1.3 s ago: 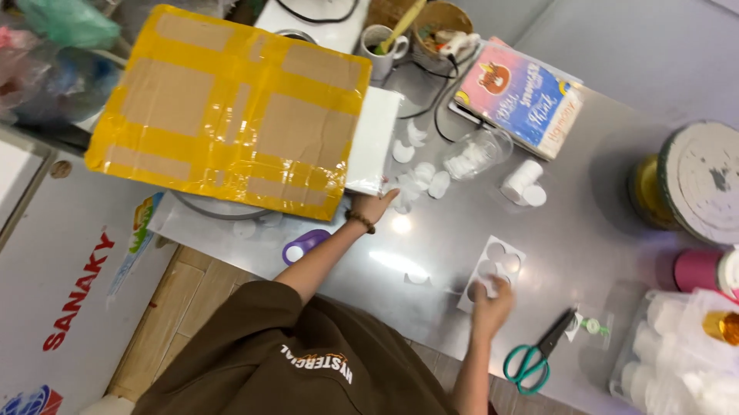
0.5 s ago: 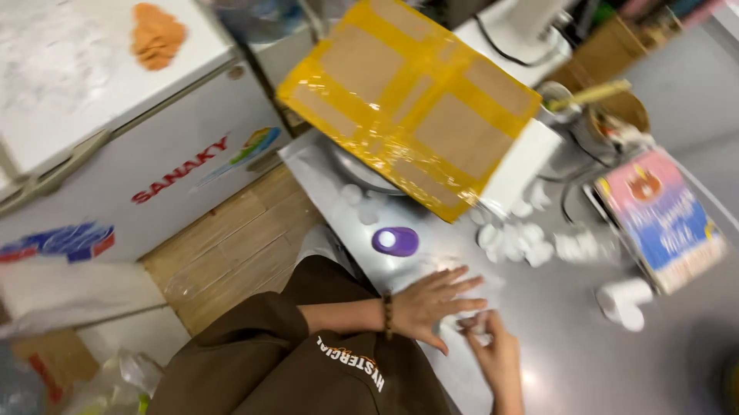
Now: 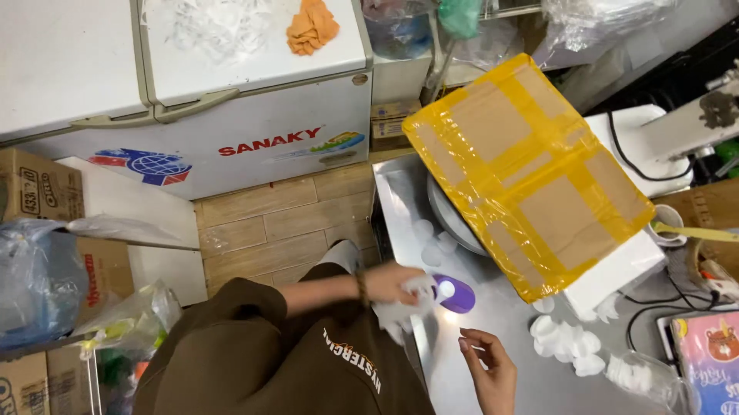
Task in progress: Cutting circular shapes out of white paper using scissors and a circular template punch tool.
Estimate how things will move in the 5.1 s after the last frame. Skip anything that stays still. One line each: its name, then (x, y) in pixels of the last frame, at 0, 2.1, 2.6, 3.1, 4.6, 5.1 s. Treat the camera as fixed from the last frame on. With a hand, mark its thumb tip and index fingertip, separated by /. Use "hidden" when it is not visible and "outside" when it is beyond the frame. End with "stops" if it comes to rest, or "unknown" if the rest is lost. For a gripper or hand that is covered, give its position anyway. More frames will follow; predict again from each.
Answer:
white paper circle: (423, 229) hidden (490, 273) (587, 349) (574, 354) (588, 404)
left hand: (416, 303)/(424, 287) (460, 248)/(454, 226) (494, 286)/(498, 271) (587, 354)/(612, 340) (587, 369)/(584, 366) (582, 393)/(576, 389)

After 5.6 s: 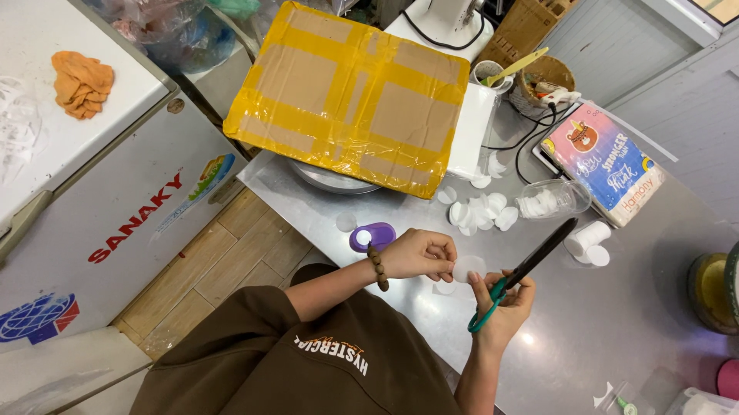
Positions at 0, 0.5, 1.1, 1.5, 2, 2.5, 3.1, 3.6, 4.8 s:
scissors with teal handles: (509, 284) (494, 279) (492, 282) (374, 300) (257, 302) (290, 296) (417, 307) (505, 356) (451, 290)
white paper circle: (468, 269) (463, 267) (460, 253) (438, 207) (394, 198) (375, 208) (372, 233) (439, 274) (429, 217)
left hand: (451, 265)/(449, 266) (451, 261)/(454, 259) (449, 255)/(449, 257) (431, 207)/(425, 213) (384, 198)/(380, 207) (369, 205)/(369, 210) (368, 217)/(376, 232) (446, 290)/(445, 291) (418, 219)/(416, 212)
right hand: (471, 273)/(501, 272) (465, 271)/(496, 269) (474, 271)/(498, 266) (435, 290)/(425, 251) (393, 276)/(391, 258) (411, 276)/(404, 258) (425, 315)/(448, 302) (456, 316)/(502, 307) (438, 298)/(457, 288)

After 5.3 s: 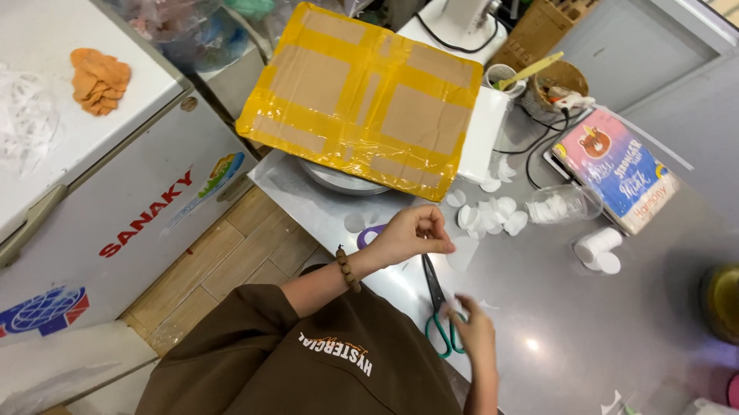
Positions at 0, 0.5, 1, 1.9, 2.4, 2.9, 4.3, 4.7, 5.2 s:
white paper circle: (461, 250) (476, 295) (477, 295) (480, 291) (488, 288) (484, 288) (479, 280) stops
left hand: (450, 248)/(439, 235) (468, 284)/(449, 265) (475, 313)/(473, 291) (475, 308)/(468, 292) (483, 290)/(482, 280) (483, 283)/(479, 269) (477, 272)/(478, 259) (482, 278)/(486, 269) (479, 270)/(478, 258)
right hand: (448, 309)/(459, 296) (483, 299)/(482, 293) (486, 294)/(482, 277) (492, 291)/(484, 283) (499, 297)/(493, 279) (499, 286)/(488, 287) (465, 289)/(495, 276) (469, 284)/(492, 277) (482, 277)/(477, 273)

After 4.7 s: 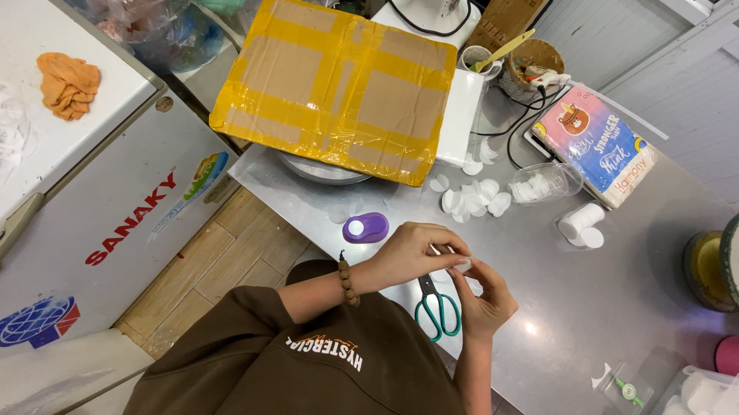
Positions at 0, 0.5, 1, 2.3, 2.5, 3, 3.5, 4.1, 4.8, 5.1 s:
scissors with teal handles: (432, 299) (432, 299) (432, 299) (432, 299) (432, 299) (432, 299) (432, 299) (432, 299) (424, 302) (450, 296)
white paper circle: (462, 265) (461, 260) (444, 259) hidden hidden hidden hidden hidden hidden hidden
white paper circle: (337, 214) (337, 214) (337, 214) (334, 216) (336, 212) (385, 236) (397, 234) (413, 242) (433, 232) (428, 237)
left hand: (461, 262)/(465, 253) (458, 255)/(458, 243) (450, 254)/(447, 248) (338, 225)/(334, 207) (340, 219)/(331, 204) (390, 240)/(389, 228) (401, 243)/(403, 230) (409, 247)/(407, 241) (434, 242)/(446, 211) (432, 243)/(444, 210)
right hand: (451, 269)/(473, 261) (464, 262)/(460, 259) (446, 261)/(444, 259) (457, 253)/(451, 249) (453, 271)/(453, 267) (402, 240)/(404, 241) (408, 245)/(410, 242) (423, 247)/(424, 248) (424, 320)/(430, 295) (448, 326)/(433, 280)

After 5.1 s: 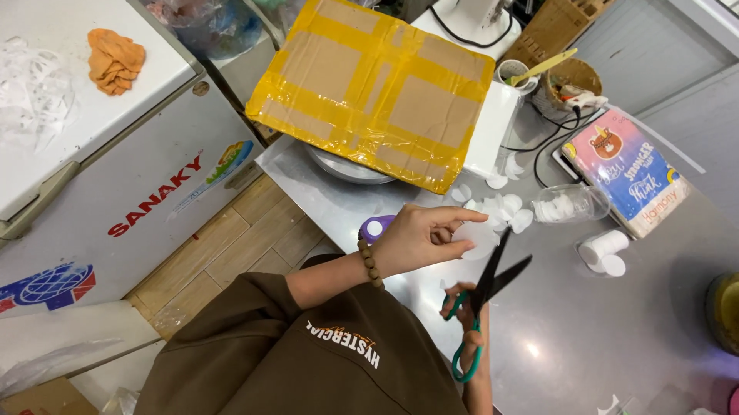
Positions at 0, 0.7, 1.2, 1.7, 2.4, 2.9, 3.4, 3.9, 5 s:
scissors with teal handles: (477, 302) (466, 294) (464, 294) (461, 298) (457, 298) (454, 293) (456, 292) (454, 293) (442, 300)
white paper circle: (475, 240) (463, 252) (460, 250) (453, 251) (450, 242) (449, 245) (452, 246) (450, 247) (455, 231)
left hand: (469, 248)/(484, 217) (456, 260)/(473, 232) (453, 256)/(472, 230) (448, 252)/(463, 224) (446, 242)/(443, 218) (445, 248)/(451, 226) (446, 250)/(451, 229) (445, 251)/(450, 229) (444, 233)/(435, 229)
right hand: (473, 332)/(458, 285) (471, 336)/(453, 273) (472, 337)/(445, 282) (467, 336)/(441, 290) (464, 336)/(435, 286) (460, 333)/(436, 281) (462, 331)/(439, 279) (460, 333)/(438, 280) (439, 315)/(450, 295)

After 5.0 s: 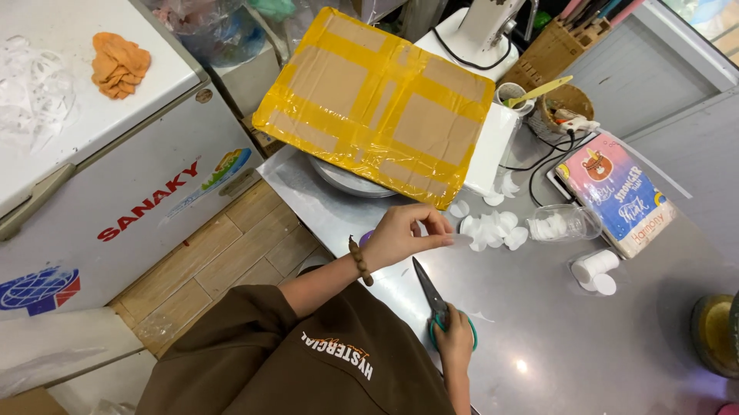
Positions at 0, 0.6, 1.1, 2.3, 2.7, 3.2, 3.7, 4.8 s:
white paper circle: (458, 240) (469, 265) (472, 279) (477, 277) (476, 275) (476, 290) (463, 296) (489, 266)
left hand: (448, 241)/(438, 237) (457, 287)/(453, 280) (467, 287)/(468, 269) (470, 279)/(479, 266) (471, 276)/(474, 266) (475, 291)/(475, 282) (462, 283)/(461, 292) (487, 270)/(482, 259)
right hand: (435, 324)/(447, 304) (469, 283)/(471, 276) (467, 289)/(476, 284) (478, 283)/(496, 278) (476, 280)/(480, 279) (479, 287)/(485, 289) (463, 306)/(468, 308) (493, 271)/(491, 271)

